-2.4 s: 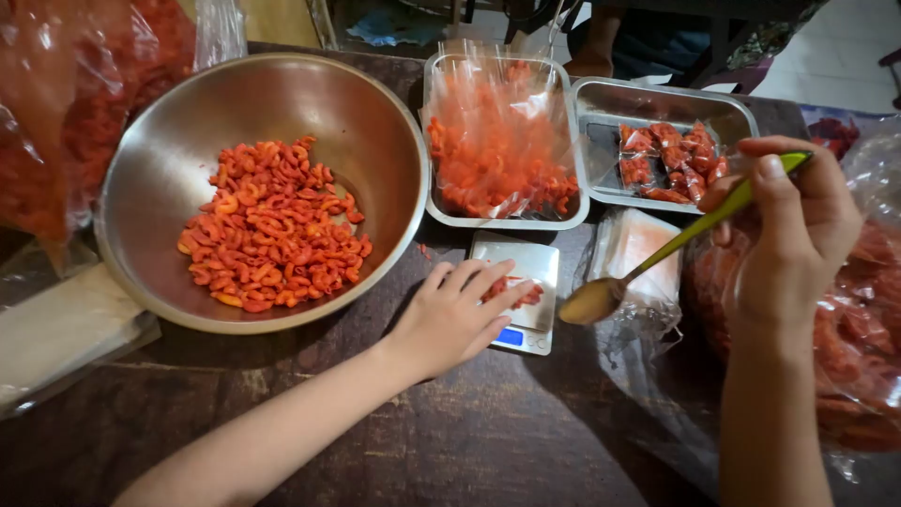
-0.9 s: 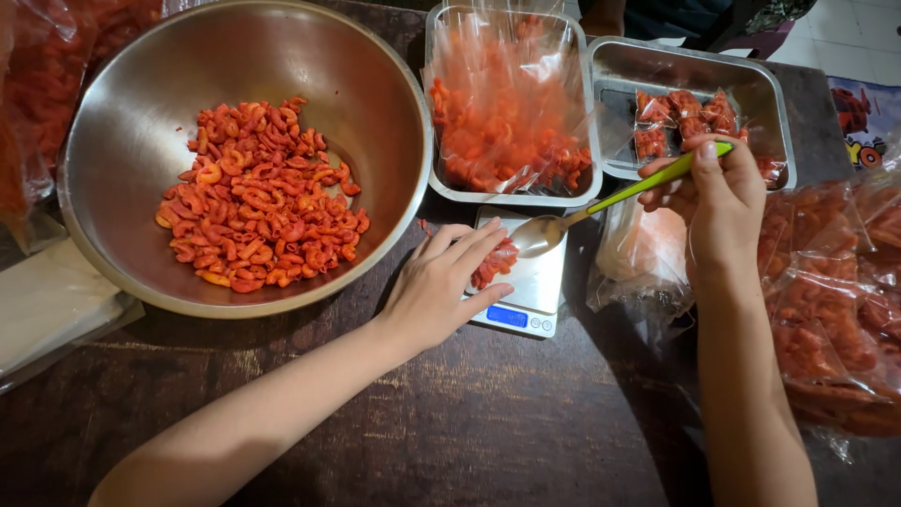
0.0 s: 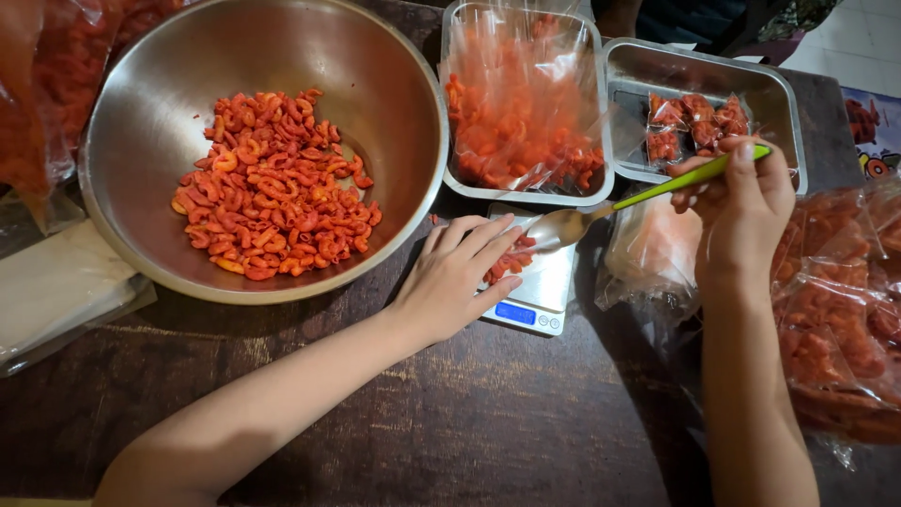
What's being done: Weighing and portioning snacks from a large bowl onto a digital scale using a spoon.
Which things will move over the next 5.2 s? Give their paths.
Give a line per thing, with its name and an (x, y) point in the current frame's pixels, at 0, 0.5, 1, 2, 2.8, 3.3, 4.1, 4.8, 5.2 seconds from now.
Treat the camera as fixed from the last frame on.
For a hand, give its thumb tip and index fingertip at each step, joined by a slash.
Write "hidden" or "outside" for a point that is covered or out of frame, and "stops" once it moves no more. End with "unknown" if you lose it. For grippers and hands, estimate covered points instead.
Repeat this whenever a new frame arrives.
metal spoon with green handle: (641, 197) (643, 196) (614, 204) (669, 198) (676, 198) (666, 194) (672, 196) (351, 159) (308, 198)
small clear plastic snack bag: (514, 258) (514, 257) (512, 258) (516, 263) (517, 263) (516, 263) (530, 259) (502, 259) (495, 259)
left hand: (518, 279)/(518, 229) (516, 279)/(531, 248) (516, 279)/(527, 247) (516, 284)/(534, 241) (517, 284)/(531, 246) (517, 284)/(530, 247) (525, 282)/(546, 254) (493, 244)/(508, 227) (493, 231)/(498, 215)
right hand: (742, 144)/(723, 152) (740, 143)/(724, 148) (700, 154)/(684, 163) (774, 157)/(748, 153) (793, 149)/(766, 148) (779, 150)/(753, 147) (793, 149)/(765, 145) (480, 138)/(482, 125) (452, 203)/(482, 162)

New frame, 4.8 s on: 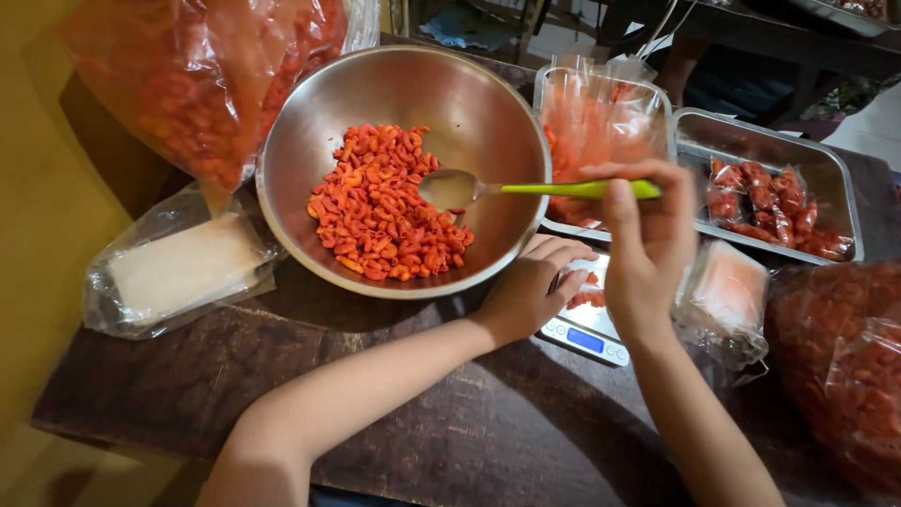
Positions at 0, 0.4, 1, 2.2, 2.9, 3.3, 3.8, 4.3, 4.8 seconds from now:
metal spoon with green handle: (535, 189) (468, 218) stops
small clear plastic snack bag: (587, 289) (575, 289) (590, 289) (604, 311) (601, 311) (608, 314) (610, 307) (624, 303) (644, 218)
left hand: (581, 274)/(594, 260) (577, 263)/(579, 250) (562, 257)/(583, 256) (606, 295)/(609, 289) (603, 297)/(603, 295) (617, 306)/(612, 299) (611, 307)/(611, 298) (612, 295)/(618, 288) (590, 272)/(600, 277)
right hand: (617, 183)/(620, 173) (562, 233)/(593, 202) (665, 282)/(677, 269) (618, 305)/(647, 275) (608, 305)/(609, 300) (620, 305)/(622, 304) (623, 303)/(625, 301) (636, 302)/(637, 301) (667, 218)/(667, 221)

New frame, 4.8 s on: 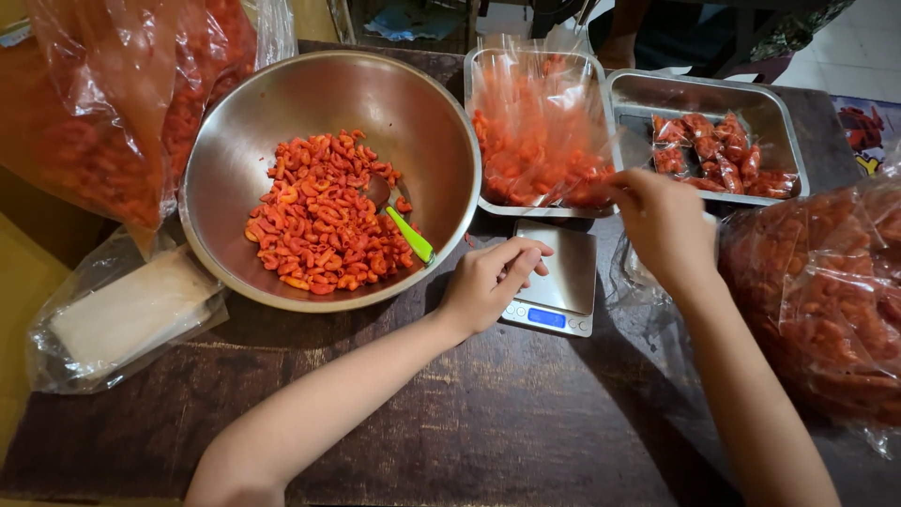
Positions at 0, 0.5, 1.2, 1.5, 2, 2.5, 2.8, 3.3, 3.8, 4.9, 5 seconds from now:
small clear plastic snack bag: hidden hidden hidden hidden hidden (678, 244) (683, 250) (675, 304) (577, 289) (565, 284) (563, 284)
left hand: (533, 255)/(547, 258) (535, 249)/(546, 261) (538, 248)/(546, 265) (538, 253)/(545, 268) (537, 253)/(543, 269) (541, 254)/(547, 268) (541, 254)/(547, 268) (551, 269)/(551, 277) (572, 293)/(565, 290) (553, 271)/(545, 268) (557, 275)/(549, 272)
right hand: (609, 188)/(611, 190) (680, 277)/(706, 256) (671, 291)/(681, 274) (681, 283)/(678, 290) (675, 280)/(686, 281) (691, 275)/(690, 297) (691, 277)/(698, 301) (673, 326)/(676, 327) (593, 293)/(592, 297) (591, 294)/(610, 295) (579, 295)/(593, 294)

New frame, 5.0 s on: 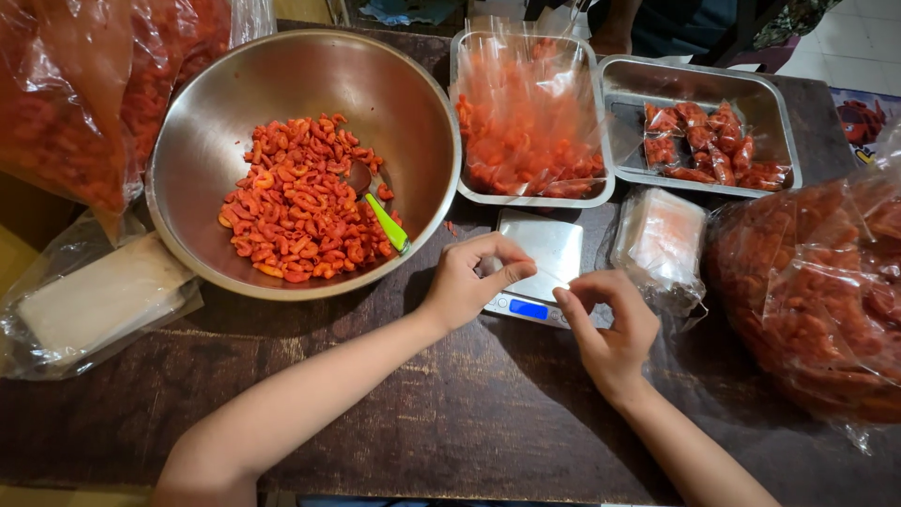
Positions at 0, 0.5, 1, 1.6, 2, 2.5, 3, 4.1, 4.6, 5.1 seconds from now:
metal spoon with green handle: (376, 207) (376, 207) (376, 207) (376, 207) (376, 207) (376, 207) (401, 175) (424, 168) (574, 165) (683, 188)
small clear plastic snack bag: (543, 276) (545, 279) (541, 265) (542, 263) (542, 261) hidden hidden (523, 259) (518, 252) (525, 244)
left hand: (536, 267)/(529, 263) (540, 271)/(536, 271) (510, 240)/(538, 246) (556, 300)/(563, 264) (540, 272)/(536, 269) (514, 242)/(517, 240) (504, 245)/(482, 271) (528, 264)/(524, 263) (504, 230)/(511, 225) (504, 233)/(509, 228)
right hand: (558, 288)/(572, 286) (556, 288)/(560, 281) (567, 284)/(568, 281) (576, 285)/(573, 285) (564, 288)/(567, 278) (402, 256)/(399, 225) (388, 176)/(386, 158) (448, 152)/(446, 146) (652, 141)/(632, 147) (797, 140)/(777, 157)

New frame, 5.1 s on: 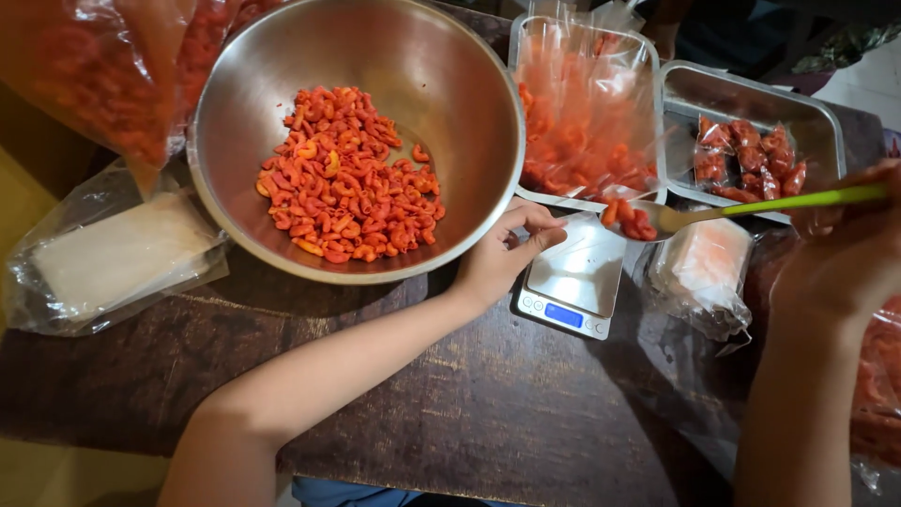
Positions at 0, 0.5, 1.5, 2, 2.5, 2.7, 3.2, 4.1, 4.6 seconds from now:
metal spoon with green handle: (746, 208) (734, 223) (731, 229) (649, 244) (677, 272) (726, 274) (546, 167) (476, 182) (487, 179)
small clear plastic snack bag: (577, 246) (575, 258) (576, 256) (570, 259) (560, 258) (555, 252) (553, 250) (535, 246) (539, 248)
left hand: (560, 234)/(563, 228) (561, 236)/(565, 230) (569, 241)/(571, 235) (579, 257)/(584, 248) (576, 259)/(571, 252) (570, 247)/(560, 246) (574, 244)/(559, 248) (554, 249)/(547, 254) (582, 240)/(553, 251)
right hand: (891, 175)/(865, 190) (873, 173)/(852, 196) (838, 187)/(831, 198) (712, 220)/(705, 217) (724, 268)/(710, 262) (799, 279)/(782, 271) (599, 160)/(603, 147) (525, 174)/(521, 171) (557, 164)/(549, 164)

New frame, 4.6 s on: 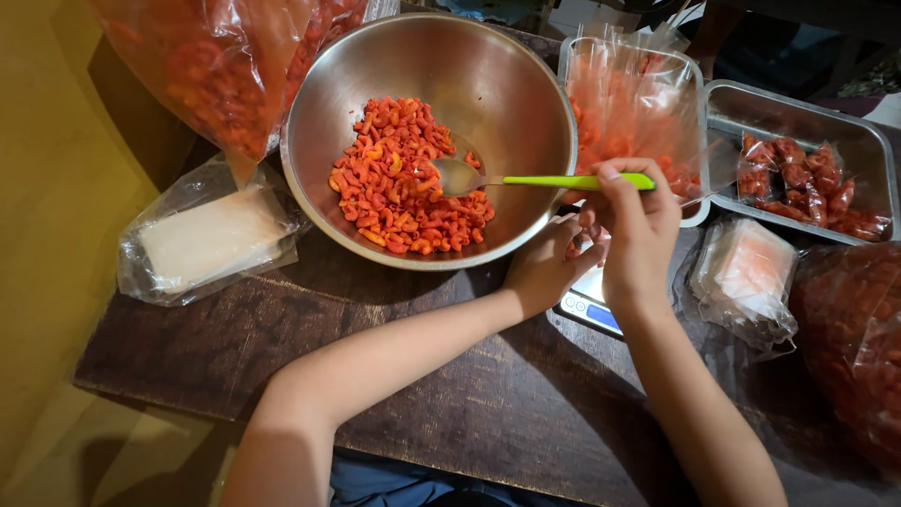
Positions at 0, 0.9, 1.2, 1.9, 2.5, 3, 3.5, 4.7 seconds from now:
metal spoon with green handle: (538, 180) (694, 151) (802, 194) (777, 235) (789, 242) (721, 262) (714, 277) (791, 263)
small clear plastic snack bag: (581, 248) (599, 254) (615, 246) (611, 246) (601, 243) (600, 252) (603, 248) (614, 253)
left hand: (624, 241)/(594, 252) (614, 241)/(603, 247) (605, 230)/(597, 234) (607, 228)/(600, 234) (598, 225)/(597, 229) (628, 263)/(621, 228) (611, 241)/(617, 237) (595, 229)/(605, 229)
right hand: (607, 166)/(599, 167) (821, 144)/(799, 156) outside (884, 245)/(877, 249) outside/(899, 260) (816, 266)/(814, 257) (786, 298)/(798, 289) outside

